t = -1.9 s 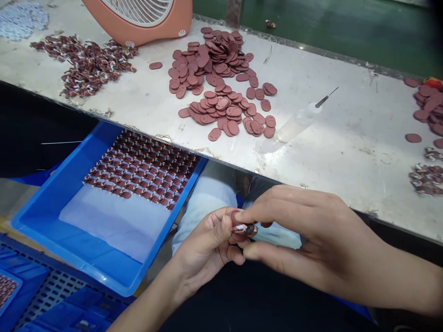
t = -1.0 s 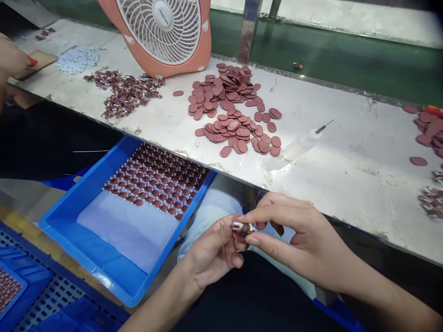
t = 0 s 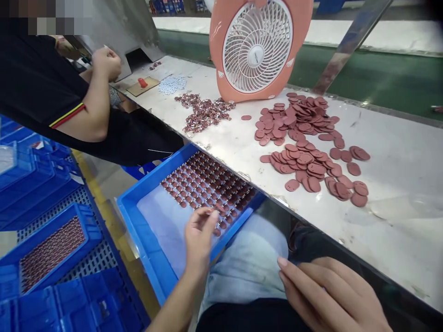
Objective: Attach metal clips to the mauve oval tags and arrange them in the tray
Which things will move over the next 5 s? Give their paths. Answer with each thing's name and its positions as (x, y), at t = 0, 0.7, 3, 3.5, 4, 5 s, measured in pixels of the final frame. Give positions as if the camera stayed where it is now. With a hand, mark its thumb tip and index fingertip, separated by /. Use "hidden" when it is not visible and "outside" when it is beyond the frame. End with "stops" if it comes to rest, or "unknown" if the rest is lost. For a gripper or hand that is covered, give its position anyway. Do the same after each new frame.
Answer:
mauve oval tag: (226, 219) (182, 210) hidden hidden hidden hidden
small metal clip: (222, 224) (180, 212) hidden hidden hidden hidden
handful of metal clips: hidden hidden (202, 100) (200, 92) (308, 94) outside
left hand: (216, 212)/(212, 213) (188, 210)/(183, 209) (215, 102)/(208, 99) (210, 85)/(203, 84) (376, 17)/(355, 60) outside
right hand: (288, 264)/(282, 261) (308, 257)/(301, 248) unknown

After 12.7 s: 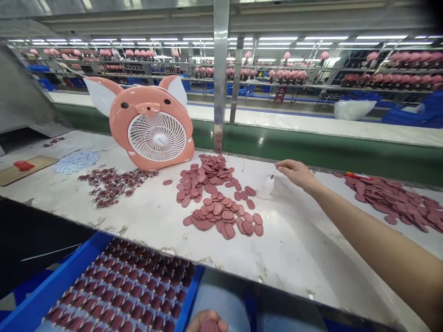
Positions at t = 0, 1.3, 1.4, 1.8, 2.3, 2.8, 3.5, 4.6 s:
small metal clip: hidden (310, 166) (314, 196) outside outside outside outside outside
right hand: (274, 166)/(274, 164) (308, 163)/(303, 166) (313, 195)/(305, 192) outside outside outside outside outside

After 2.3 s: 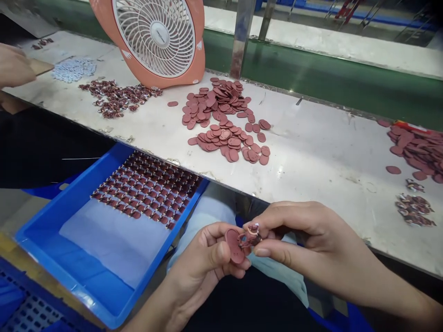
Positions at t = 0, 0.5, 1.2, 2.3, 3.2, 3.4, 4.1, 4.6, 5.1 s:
mauve oval tag: (235, 246) (237, 244) (238, 243) (235, 242) (234, 244) (235, 245) (234, 249) (218, 232) (221, 204)
small metal clip: (249, 236) (248, 240) (247, 242) (244, 247) (246, 256) (247, 259) (242, 253) (223, 231) (221, 213)
left hand: (229, 245)/(235, 249) (232, 243)/(235, 252) (232, 239)/(238, 252) (230, 239)/(229, 259) (234, 257)/(243, 242) (231, 253)/(245, 247) (224, 246)/(242, 246) (207, 224)/(227, 232) (202, 210)/(218, 208)
right hand: (254, 247)/(245, 242) (255, 254)/(243, 249) (255, 248)/(249, 252) (254, 251)/(251, 265) unknown

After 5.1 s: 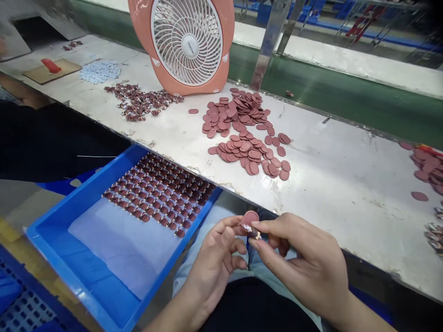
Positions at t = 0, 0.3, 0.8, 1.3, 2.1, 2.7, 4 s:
mauve oval tag: (251, 221) (240, 214) (170, 225) (140, 230) (143, 226) (147, 222) hidden
small metal clip: (251, 231) (230, 225) (149, 221) (138, 233) (140, 229) (144, 225) hidden
left hand: (231, 226)/(242, 223) (240, 234)/(230, 229) (153, 220)/(151, 223) (147, 227)/(143, 228) (148, 226)/(144, 225) (153, 218)/(149, 217) (167, 133)/(154, 123)
right hand: (260, 235)/(253, 230) (244, 233)/(237, 222) (238, 254)/(230, 254) (243, 243)/(238, 238) (247, 241)/(242, 235) (255, 235)/(253, 230) unknown

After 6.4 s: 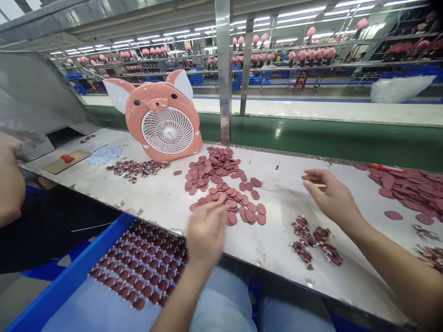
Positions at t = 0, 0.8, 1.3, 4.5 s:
clear glue bottle with needle tip: (273, 178) (277, 247) (285, 287) outside
mauve oval tag: hidden (237, 282) (256, 315) (244, 303)
left hand: (226, 214)/(230, 207) (229, 271)/(234, 294) outside/(251, 302) (242, 309)/(247, 289)
right hand: (300, 180)/(301, 173) (258, 263)/(267, 250) (263, 299)/(262, 284) outside/(316, 310)

